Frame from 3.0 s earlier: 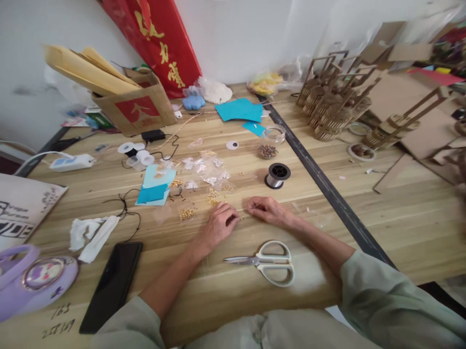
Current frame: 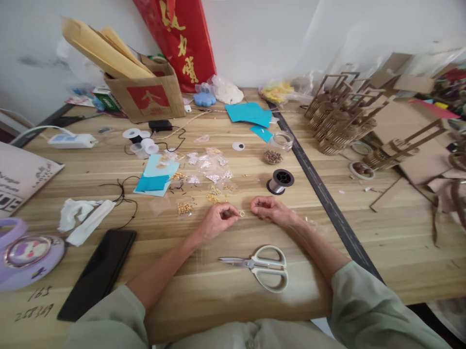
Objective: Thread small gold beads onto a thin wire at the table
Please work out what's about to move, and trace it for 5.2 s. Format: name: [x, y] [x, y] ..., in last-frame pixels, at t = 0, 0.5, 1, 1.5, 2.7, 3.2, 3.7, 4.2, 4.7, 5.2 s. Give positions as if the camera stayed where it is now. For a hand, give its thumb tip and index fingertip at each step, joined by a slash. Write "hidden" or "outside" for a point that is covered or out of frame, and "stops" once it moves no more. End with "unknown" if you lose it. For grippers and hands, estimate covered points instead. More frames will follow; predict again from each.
left hand: [240, 219]/[239, 219] [236, 214]/[235, 214] [231, 213]/[228, 217] [230, 213]/[227, 216] [227, 215]/[226, 217] [229, 221]/[227, 219] [230, 219]/[226, 218] [230, 215]/[225, 220] [230, 219]/[224, 219] [229, 208]/[224, 208]

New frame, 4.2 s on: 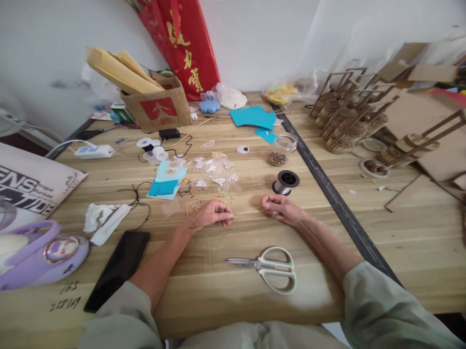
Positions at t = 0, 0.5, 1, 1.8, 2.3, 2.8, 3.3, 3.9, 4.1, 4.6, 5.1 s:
left hand: [235, 216]/[232, 221] [236, 220]/[231, 221] [234, 209]/[230, 209] [232, 205]/[231, 205] [233, 205]/[230, 206] [234, 206]/[231, 207] [233, 207]/[230, 209] [236, 211]/[231, 212] stops

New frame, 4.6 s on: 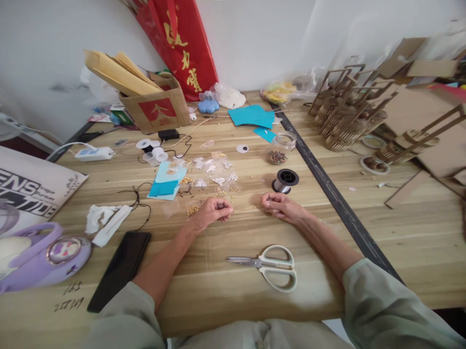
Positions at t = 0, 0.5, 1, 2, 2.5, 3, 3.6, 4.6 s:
thin wire with small gold bead loop: [249, 206] [249, 205] [248, 203] [249, 206] [249, 205] [249, 207] [249, 206] [241, 218]
left hand: [235, 211]/[231, 214] [235, 208]/[230, 212] [233, 206]/[233, 209] [235, 212]/[230, 215] [234, 208]/[231, 216] [236, 216]/[231, 217] [235, 214]/[232, 218] [225, 225]/[219, 227]
right hand: [264, 204]/[266, 206] [265, 204]/[266, 206] [265, 204]/[266, 205] [265, 204]/[266, 205] [265, 204]/[266, 205] [265, 204]/[266, 205] [265, 204]/[266, 205] [258, 217]/[262, 220]

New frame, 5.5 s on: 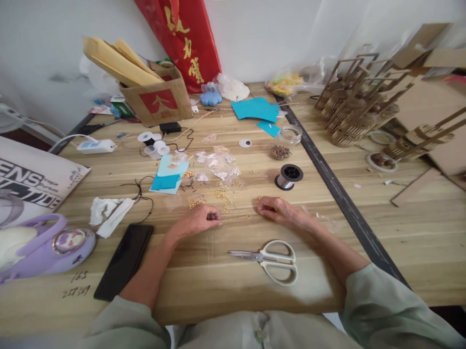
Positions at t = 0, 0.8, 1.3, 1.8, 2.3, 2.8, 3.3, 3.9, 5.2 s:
thin wire with small gold bead loop: [242, 216] [241, 218] [240, 217] [240, 216] [239, 217] [236, 216] [251, 213] [251, 212] [253, 205]
left hand: [222, 224]/[218, 226] [218, 224]/[215, 226] [214, 224]/[216, 226] [214, 222]/[215, 224] [212, 222]/[211, 225] [215, 215]/[215, 218] [249, 217]/[251, 212] [253, 218]/[249, 214] [255, 217]/[249, 214]
right hand: [261, 212]/[263, 215] [260, 212]/[262, 215] [260, 212]/[262, 215] [260, 212]/[261, 215] [258, 212]/[260, 217] [256, 215]/[257, 219] [255, 215]/[254, 217] [255, 213]/[256, 216] [269, 207]/[256, 196]

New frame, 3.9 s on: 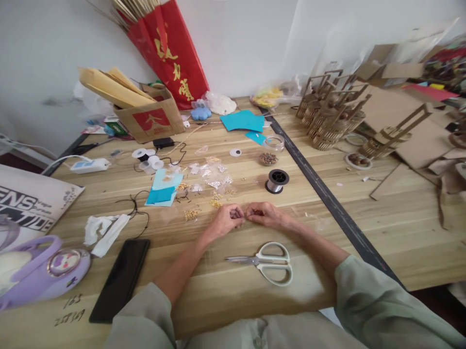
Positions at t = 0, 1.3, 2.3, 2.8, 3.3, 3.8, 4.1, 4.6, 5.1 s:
right hand: [248, 218]/[250, 221] [260, 211]/[248, 201] [252, 215]/[249, 213] [250, 220]/[245, 218] [249, 218]/[248, 222] [248, 222]/[247, 221] [246, 218]/[246, 223] [248, 216]/[248, 220] [249, 215]/[250, 218]

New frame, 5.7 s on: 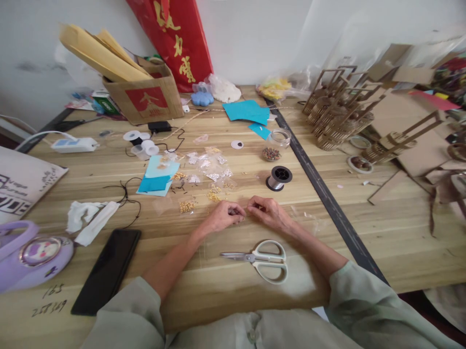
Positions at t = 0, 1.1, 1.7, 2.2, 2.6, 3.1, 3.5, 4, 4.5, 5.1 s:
left hand: [244, 220]/[246, 219] [247, 214]/[243, 215] [246, 216]/[241, 214] [246, 217]/[242, 215] [245, 214]/[243, 214] [245, 214]/[245, 215] [250, 216]/[247, 218] [248, 214]/[245, 213] [246, 212]/[243, 211] [247, 213]/[237, 206]
right hand: [249, 209]/[249, 213] [247, 219]/[248, 220] [247, 216]/[249, 217] [246, 216]/[247, 217] [246, 214]/[246, 217] [246, 217]/[247, 218] [245, 215]/[247, 218] [251, 208]/[246, 207] [249, 210]/[247, 208] [247, 213]/[240, 208]

